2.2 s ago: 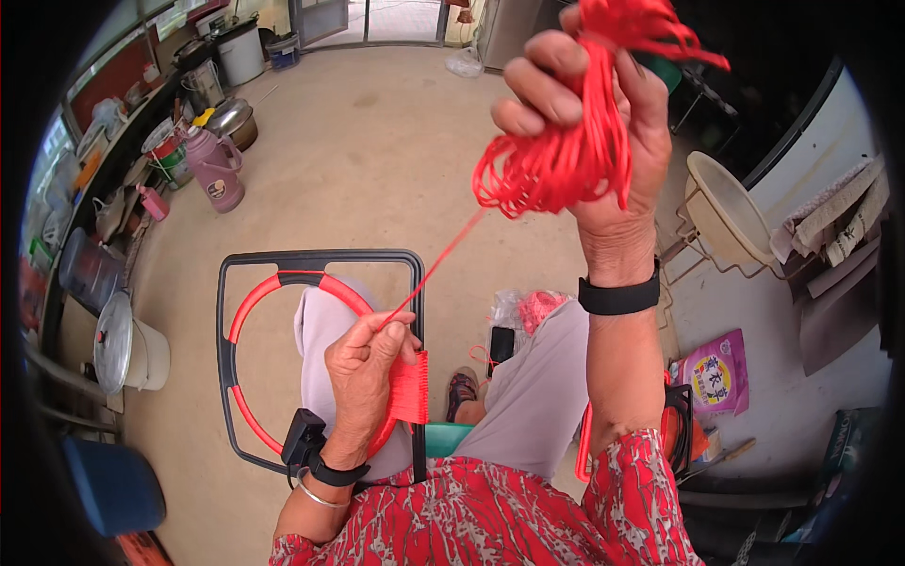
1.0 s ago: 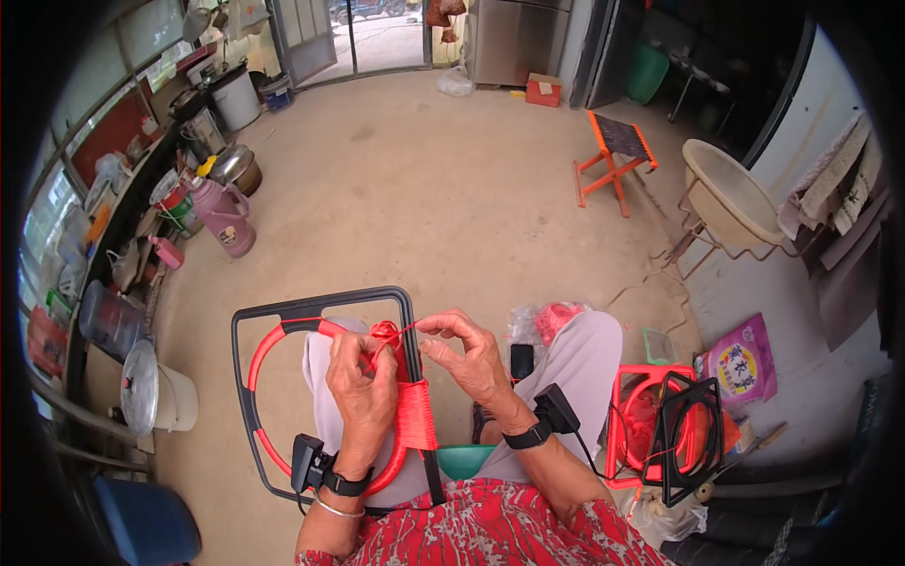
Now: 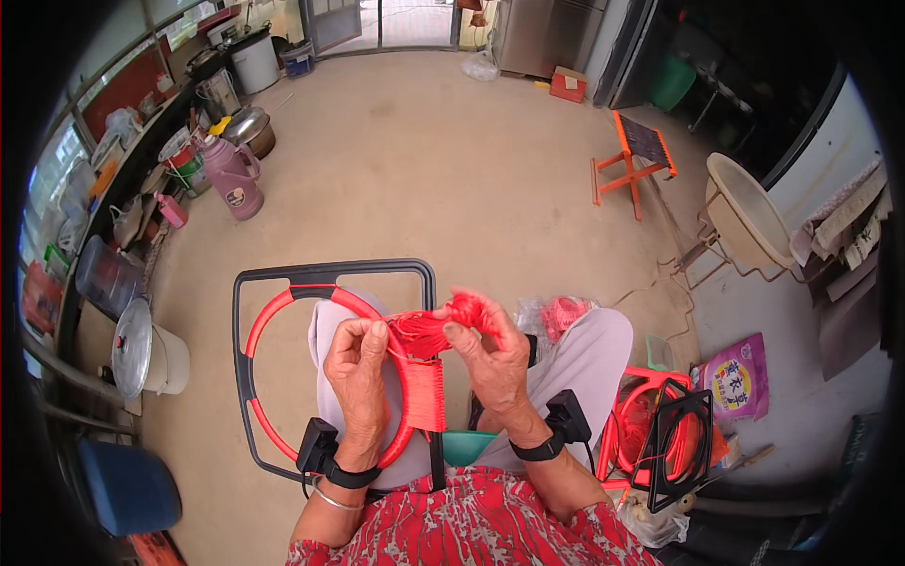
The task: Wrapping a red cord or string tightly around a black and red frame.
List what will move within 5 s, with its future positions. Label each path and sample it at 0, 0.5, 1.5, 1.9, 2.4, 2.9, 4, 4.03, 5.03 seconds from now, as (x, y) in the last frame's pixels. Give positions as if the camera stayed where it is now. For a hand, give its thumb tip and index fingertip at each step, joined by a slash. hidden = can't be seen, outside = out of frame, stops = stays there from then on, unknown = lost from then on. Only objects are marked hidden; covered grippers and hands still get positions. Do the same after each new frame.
bundle of red cord: (436, 327) (607, 374) (613, 365) (605, 374) (465, 295) (399, 331) (460, 322) (460, 323) (628, 380)
left hand: (373, 326)/(375, 337) (427, 374)/(429, 361) (424, 364)/(424, 374) (434, 377)/(415, 381) (394, 353)/(413, 346) (396, 336)/(407, 328) (416, 356)/(423, 357) (418, 357)/(425, 359) (416, 367)/(416, 371)
right hand: (445, 330)/(454, 292) (582, 375)/(570, 333) (585, 355)/(610, 364) (579, 368)/(598, 374) (477, 305)/(467, 276) (407, 329)/(401, 318) (476, 329)/(474, 306) (475, 327)/(473, 304) (628, 371)/(619, 362)

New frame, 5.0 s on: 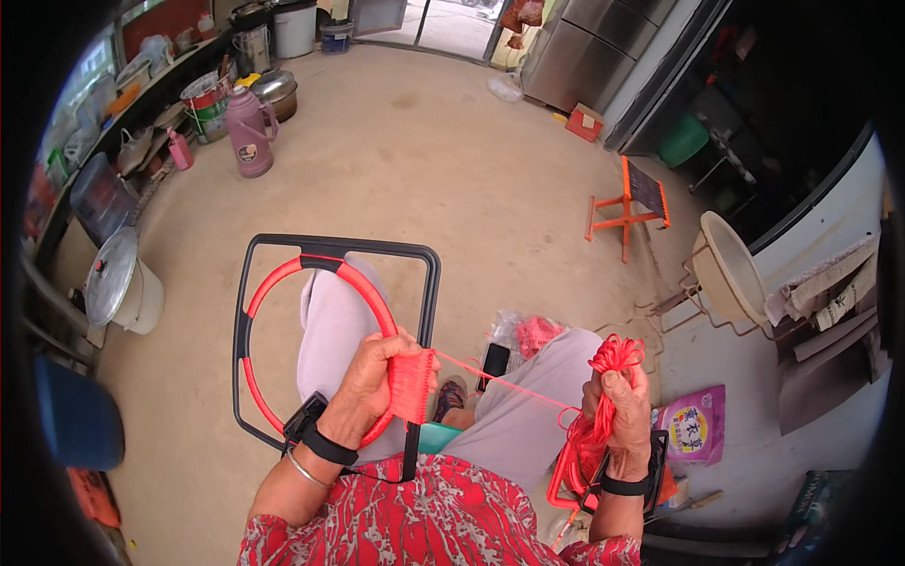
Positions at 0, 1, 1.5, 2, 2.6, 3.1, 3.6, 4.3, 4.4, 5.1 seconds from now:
bundle of red cord: (609, 385) (615, 272) (469, 347) (381, 297) (389, 301) (437, 310) (559, 342) (533, 356) (536, 344) (440, 273)
left hand: (413, 344)/(412, 348) (428, 345)/(421, 334) (390, 321)/(388, 325) (383, 315)/(381, 316) (381, 314)/(380, 315) (371, 316)/(370, 318) (360, 335)/(352, 325) (402, 339)/(404, 344) (403, 341)/(402, 346) (393, 317)/(405, 296)
right hand: (612, 374)/(603, 369) (644, 295)/(604, 129) (461, 364)/(459, 351) (385, 313)/(382, 302) (414, 313)/(411, 279) (452, 322)/(445, 291) (576, 300)/(552, 316) (529, 332)/(520, 325) (536, 316)/(528, 310) (411, 306)/(410, 300)

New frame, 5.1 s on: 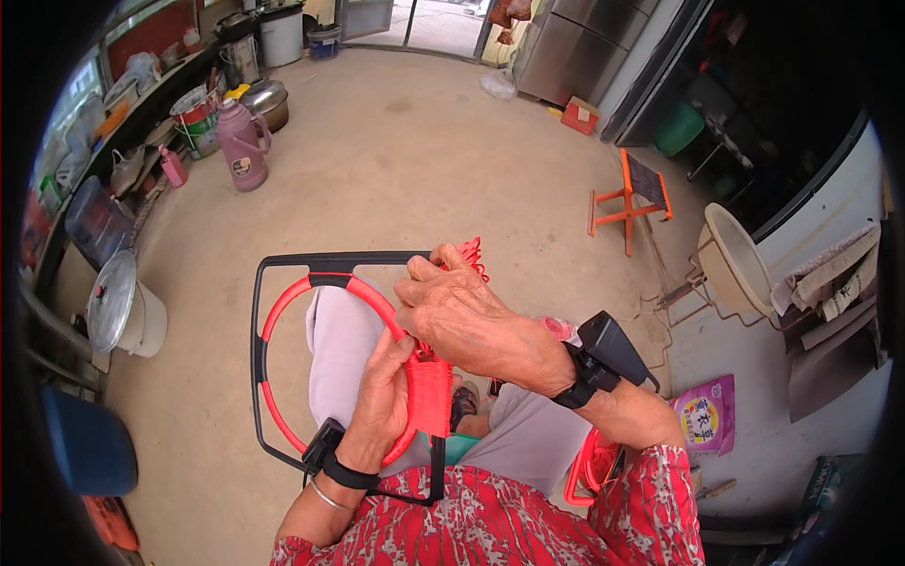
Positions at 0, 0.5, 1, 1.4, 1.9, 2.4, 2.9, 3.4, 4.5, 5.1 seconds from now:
black rectangular frame with red ring: (349, 371) (351, 371) (350, 375) (346, 376) (346, 374) (347, 376) (342, 376) (349, 377) (344, 375) (325, 382)
bundle of red cord: (452, 287) (425, 287) (403, 285) (405, 286) (439, 292) (499, 333) (441, 340) (575, 404) (553, 455) (686, 362)
left hand: (408, 336)/(417, 311) (418, 335)/(422, 329) (415, 331)/(418, 327) (415, 335)/(419, 329) (430, 337)/(438, 337) (445, 351)/(442, 353) (435, 347)/(444, 345) (430, 335)/(449, 341) (448, 384)/(462, 366) (408, 360)/(433, 362)
right hand: (425, 323)/(424, 317) (456, 336)/(456, 332) (482, 332)/(476, 330) (442, 341)/(438, 331) (468, 313)/(469, 323) (520, 344)/(527, 334) (468, 314)/(456, 298) (557, 389)/(555, 370) (539, 447)/(543, 442) (724, 310)/(712, 300)

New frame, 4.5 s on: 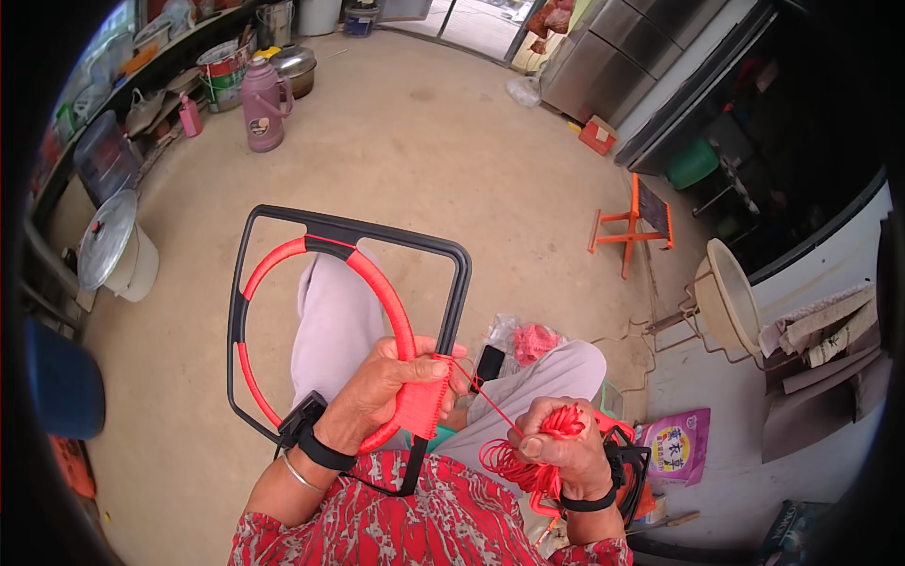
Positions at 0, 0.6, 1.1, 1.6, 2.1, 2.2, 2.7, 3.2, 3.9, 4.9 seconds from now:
black rectangular frame with red ring: (339, 342) (319, 349) (327, 335) (333, 327) (335, 334) (335, 336) (328, 335) (326, 350) (318, 365) (314, 360)
bundle of red cord: (540, 450) (674, 381) (537, 341) (465, 322) (461, 330) (462, 331) (451, 326) (480, 342) (640, 381) (649, 368)
left hand: (443, 367)/(457, 352) (405, 338)/(428, 344) (404, 343)/(422, 359) (420, 361)/(424, 362) (416, 372)/(413, 372) (416, 373)/(414, 372) (416, 359)/(406, 359) (408, 349)/(399, 349) (414, 342)/(396, 345) (411, 339)/(398, 344)
right hand: (528, 440)/(531, 436) (716, 336)/(706, 325) (531, 308)/(526, 308) (433, 304)/(438, 307) (432, 315)/(431, 313) (431, 315)/(431, 313) (419, 309)/(424, 311) (479, 312)/(467, 300) (670, 367)/(664, 354) (663, 359)/(659, 351)

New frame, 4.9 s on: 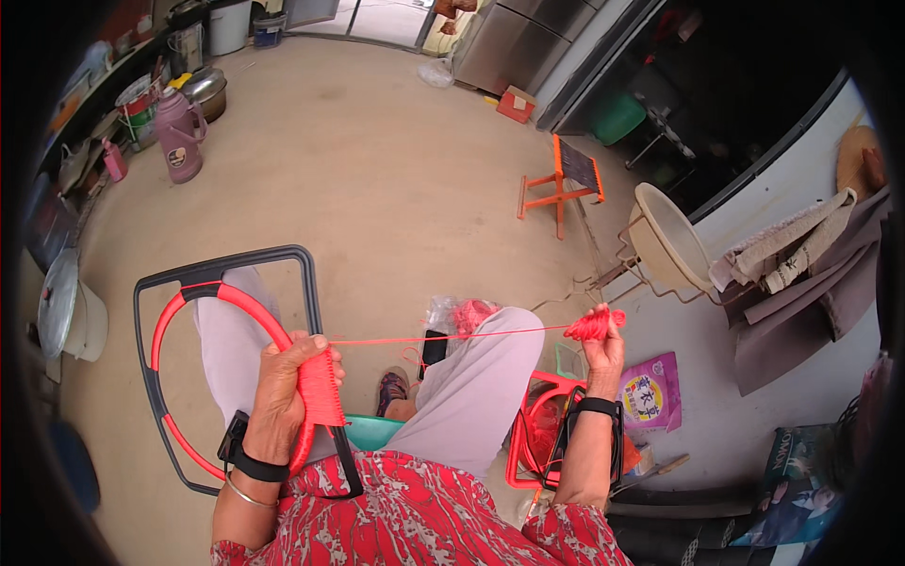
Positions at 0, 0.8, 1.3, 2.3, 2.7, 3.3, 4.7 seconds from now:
black rectangular frame with red ring: (236, 376) (225, 377) (228, 372) (223, 371) (223, 372) (225, 358) (229, 353)
bundle of red cord: (595, 325) (597, 302) (500, 242) (392, 96) (520, 2) (395, 407) (294, 296)
left hand: (322, 339)/(311, 346) (309, 341)/(313, 351) (320, 340)/(325, 345) (330, 347)/(281, 303) (351, 346)/(349, 322) (292, 307)/(294, 316) (275, 288)/(281, 302)
right hand: (608, 314)/(602, 306) (609, 287)/(603, 285) (497, 225)/(496, 212) (401, 22)/(348, 32) outside (398, 401)/(390, 398) (298, 318)/(300, 297)

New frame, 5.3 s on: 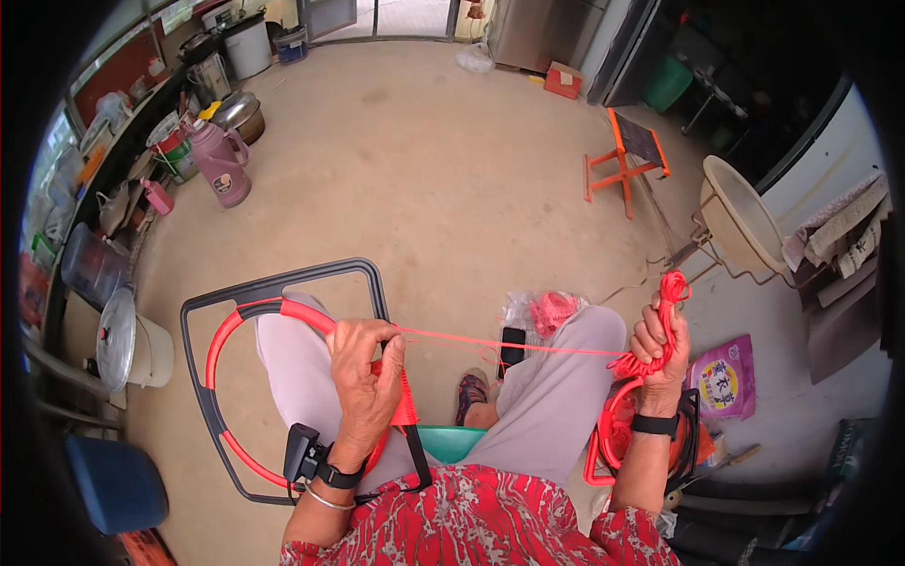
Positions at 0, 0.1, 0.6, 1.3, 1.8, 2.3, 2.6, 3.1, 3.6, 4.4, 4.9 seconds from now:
black rectangular frame with red ring: (297, 385) (312, 378) (327, 369) (325, 390) (322, 396) (307, 395) stops
bundle of red cord: (659, 331) (669, 339) (671, 380) (646, 366) (615, 342) (468, 411) (453, 428) (446, 424) stops
left hand: (404, 341)/(393, 339) (408, 348)/(401, 338) (421, 362)/(413, 341) (391, 384)/(409, 364) (386, 371)/(398, 378) (426, 387)/(412, 357) (436, 397)/(437, 376) (429, 392)/(436, 383) (425, 388)/(433, 380) (431, 396)/(439, 390) (430, 394)/(436, 382)
right hand: (676, 308)/(661, 305) (681, 314)/(670, 312) (684, 361)/(672, 358) (652, 351)/(648, 354) (616, 335)/(613, 326) (466, 411)/(456, 388) (450, 428)/(442, 411) (453, 422)/(443, 416) (473, 411)/(474, 399) (456, 406)/(460, 402) (450, 430)/(446, 411)

